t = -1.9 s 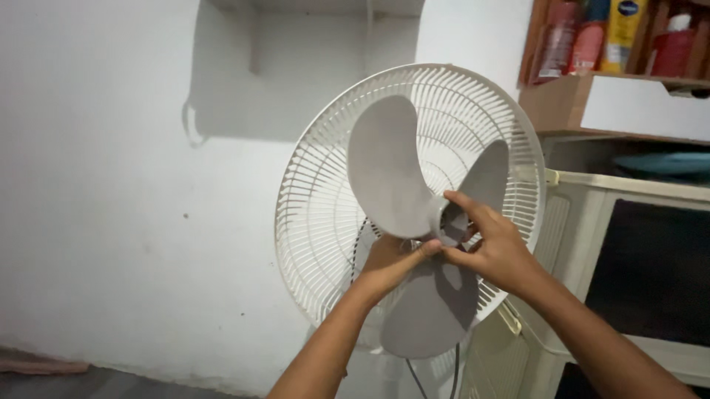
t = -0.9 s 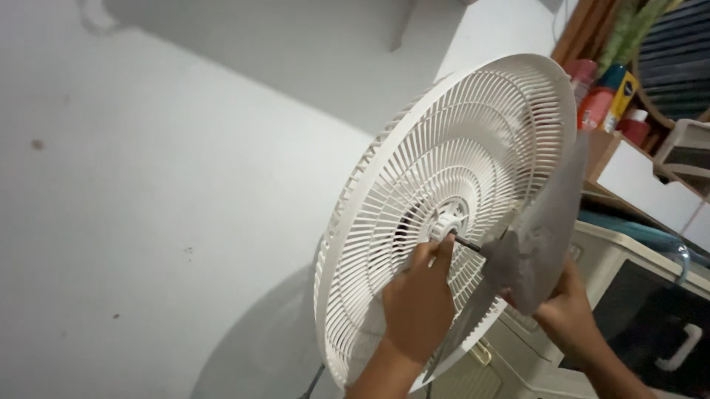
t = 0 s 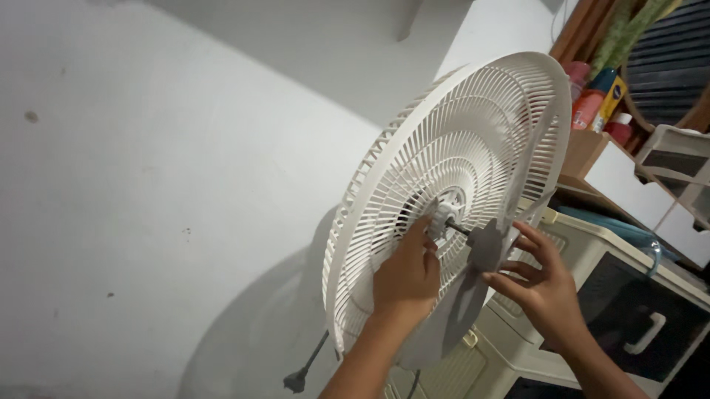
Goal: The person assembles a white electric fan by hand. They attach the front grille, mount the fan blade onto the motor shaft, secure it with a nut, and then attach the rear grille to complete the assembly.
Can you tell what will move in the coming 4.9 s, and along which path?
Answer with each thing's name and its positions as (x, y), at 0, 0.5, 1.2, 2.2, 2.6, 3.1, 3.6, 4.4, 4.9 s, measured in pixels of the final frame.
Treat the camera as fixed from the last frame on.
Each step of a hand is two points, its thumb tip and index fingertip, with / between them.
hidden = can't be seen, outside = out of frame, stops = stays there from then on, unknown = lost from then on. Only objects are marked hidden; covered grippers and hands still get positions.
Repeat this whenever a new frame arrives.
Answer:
gray three-blade fan propeller: (490, 246) (493, 248) (497, 246) (484, 236) (483, 238) (560, 256) (527, 245) (491, 244) (487, 244)
small white blade nut: hidden hidden (397, 244) hidden hidden hidden (512, 271) (486, 253) (493, 252)
left hand: (430, 256)/(426, 220) (442, 262)/(441, 241) (432, 236)/(430, 220) (485, 247)/(510, 208) (473, 245)/(489, 208) (587, 251)/(548, 202) (572, 283)/(531, 226) (461, 261)/(495, 214) (458, 262)/(488, 215)
right hand: (488, 278)/(514, 224) (493, 281)/(518, 226) (482, 268)/(513, 220) (452, 267)/(479, 211) (453, 263)/(501, 216) (501, 291)/(513, 262) (513, 291)/(521, 259) (496, 262)/(499, 235) (492, 264)/(499, 239)

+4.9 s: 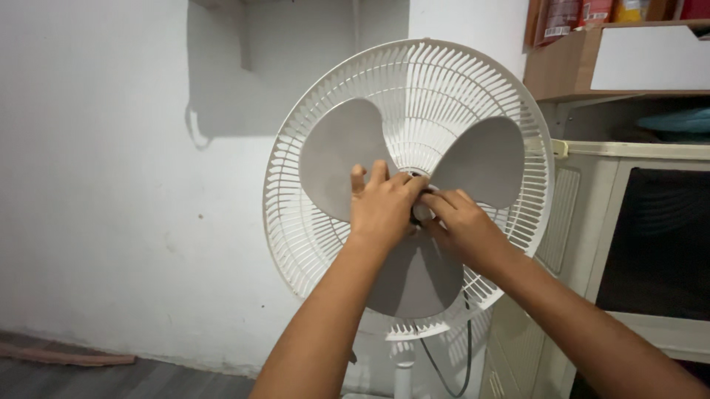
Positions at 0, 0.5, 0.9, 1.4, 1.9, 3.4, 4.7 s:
right hand: (424, 222)/(421, 199) (424, 219)/(425, 207) (425, 203)/(440, 207) (429, 211)/(427, 202) (431, 214)/(427, 199) (425, 222)/(414, 204) (419, 216)/(416, 194)

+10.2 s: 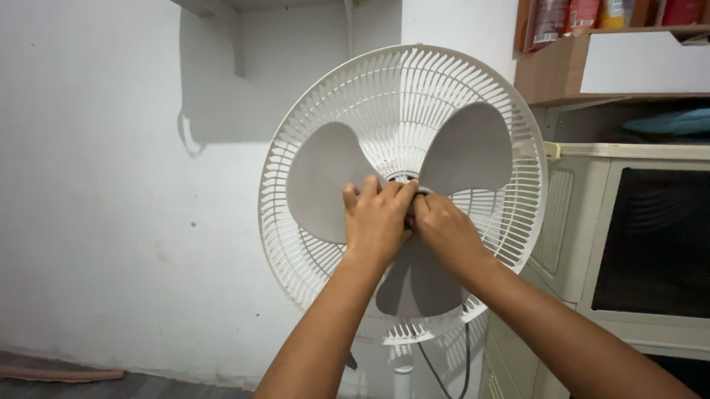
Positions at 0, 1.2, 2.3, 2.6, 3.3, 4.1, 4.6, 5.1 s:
left hand: (404, 228)/(412, 184) (409, 212)/(411, 184) (319, 299)/(326, 268) (319, 295)/(323, 264) (302, 297)/(289, 267) unknown
right hand: (418, 217)/(419, 204) (422, 221)/(419, 209) (494, 291)/(512, 290) (497, 300)/(517, 297) (494, 283)/(530, 270) unknown

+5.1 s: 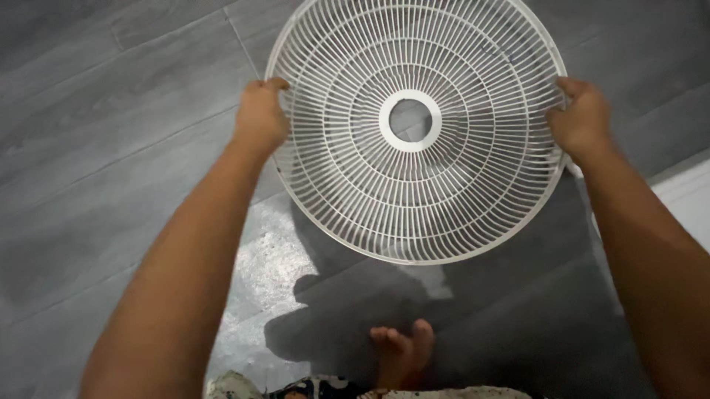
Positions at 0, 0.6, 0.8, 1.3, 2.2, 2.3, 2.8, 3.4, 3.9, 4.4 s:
white round front fan grille: (409, 120) outside outside hidden hidden hidden hidden hidden hidden hidden
right hand: (555, 109)/(562, 79) outside outside unknown

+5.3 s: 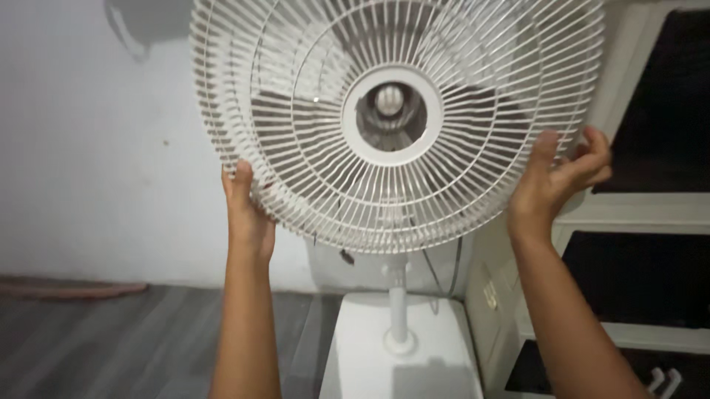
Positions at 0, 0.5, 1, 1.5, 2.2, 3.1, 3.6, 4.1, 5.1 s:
white round front fan grille: (392, 115) (394, 117) (397, 117) (400, 116) (401, 116) (390, 122) (381, 125) (397, 83) (379, 49)
left hand: (241, 164)/(238, 146) (238, 165)/(236, 146) (243, 168)/(229, 152) (240, 172)/(231, 158) (242, 170)/(215, 160) (239, 171)/(216, 168) (196, 108)/(159, 94) outside outside
right hand: (550, 137)/(587, 131) (560, 143)/(566, 138) (539, 147)/(570, 127) (543, 154)/(582, 144) (546, 153)/(538, 149) (358, 188)/(366, 143) (346, 180)/(355, 142) (372, 168)/(385, 136) (412, 71)/outside

